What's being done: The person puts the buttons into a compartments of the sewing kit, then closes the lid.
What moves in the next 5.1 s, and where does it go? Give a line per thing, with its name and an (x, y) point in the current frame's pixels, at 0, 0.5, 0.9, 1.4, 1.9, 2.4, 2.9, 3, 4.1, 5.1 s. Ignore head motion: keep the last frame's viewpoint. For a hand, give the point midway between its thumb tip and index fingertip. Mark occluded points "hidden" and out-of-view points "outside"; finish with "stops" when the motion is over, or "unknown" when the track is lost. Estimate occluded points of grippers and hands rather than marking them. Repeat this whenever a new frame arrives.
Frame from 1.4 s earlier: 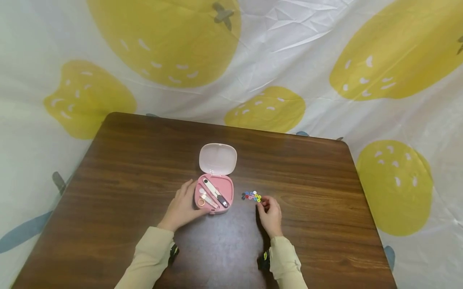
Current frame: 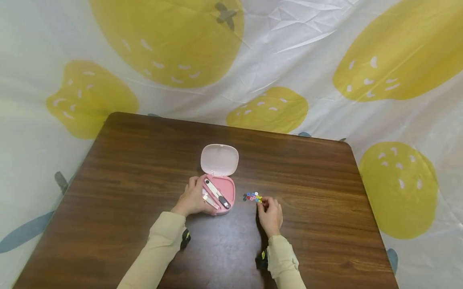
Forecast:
yellow button: (260, 201) (260, 201) (260, 202) (260, 202) (250, 203) (239, 201) (232, 198) stops
right hand: (261, 199) (261, 199) (261, 200) (261, 200) (253, 200) (242, 199) (235, 194) (235, 194) (248, 198) (259, 198)

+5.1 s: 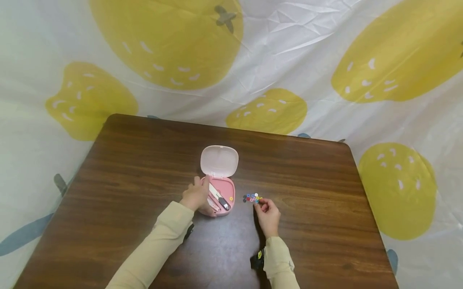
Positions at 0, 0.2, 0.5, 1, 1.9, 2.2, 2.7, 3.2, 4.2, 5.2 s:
light blue button: (256, 201) (256, 201) (256, 202) (256, 201) (256, 201) (256, 201) (249, 199) (233, 195) stops
right hand: (258, 200) (258, 199) (258, 199) (259, 199) (259, 200) (258, 199) (251, 196) (236, 193) (234, 192) (263, 197)

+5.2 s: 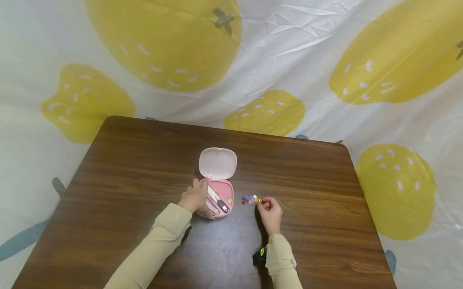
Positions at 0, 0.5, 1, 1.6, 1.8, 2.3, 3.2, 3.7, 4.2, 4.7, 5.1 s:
yellow button: (260, 201) (259, 201) (260, 201) (260, 201) (259, 201) (253, 199) (229, 194) stops
right hand: (261, 199) (262, 199) (262, 199) (262, 200) (262, 200) (255, 197) (233, 192) (233, 189) (251, 197) (258, 198) (258, 197)

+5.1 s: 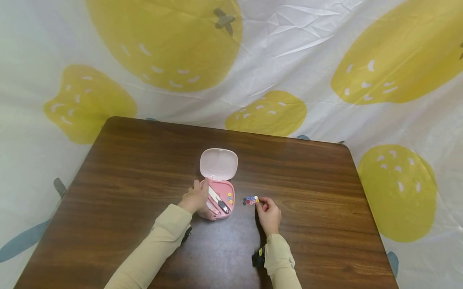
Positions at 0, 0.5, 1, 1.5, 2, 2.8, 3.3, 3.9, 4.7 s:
yellow button: (258, 201) (257, 202) (258, 202) (251, 196) (231, 191) stops
right hand: (259, 198) (259, 199) (259, 199) (253, 193) (234, 189) (234, 186) (255, 193) (256, 199) (256, 199)

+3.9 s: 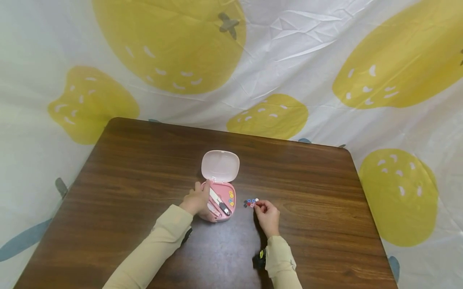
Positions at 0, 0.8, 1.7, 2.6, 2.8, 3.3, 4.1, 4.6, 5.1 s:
pink button: (255, 204) (255, 204) (255, 204) (238, 191) (233, 189) (229, 188) hidden hidden hidden
right hand: (257, 202) (257, 202) (257, 203) (241, 189) (236, 188) (233, 187) (256, 198) (253, 202) (254, 203)

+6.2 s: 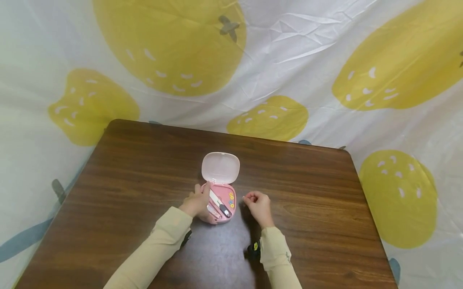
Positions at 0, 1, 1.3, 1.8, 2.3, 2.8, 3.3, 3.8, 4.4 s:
pink button: (243, 197) (228, 189) hidden hidden hidden hidden hidden hidden hidden
white button: (257, 201) (257, 201) (257, 201) (257, 201) (257, 201) (257, 202) (257, 203) (256, 204) (239, 196)
right hand: (247, 195) (230, 187) (234, 187) (259, 201) (259, 199) (258, 199) (258, 200) (257, 200) (242, 193)

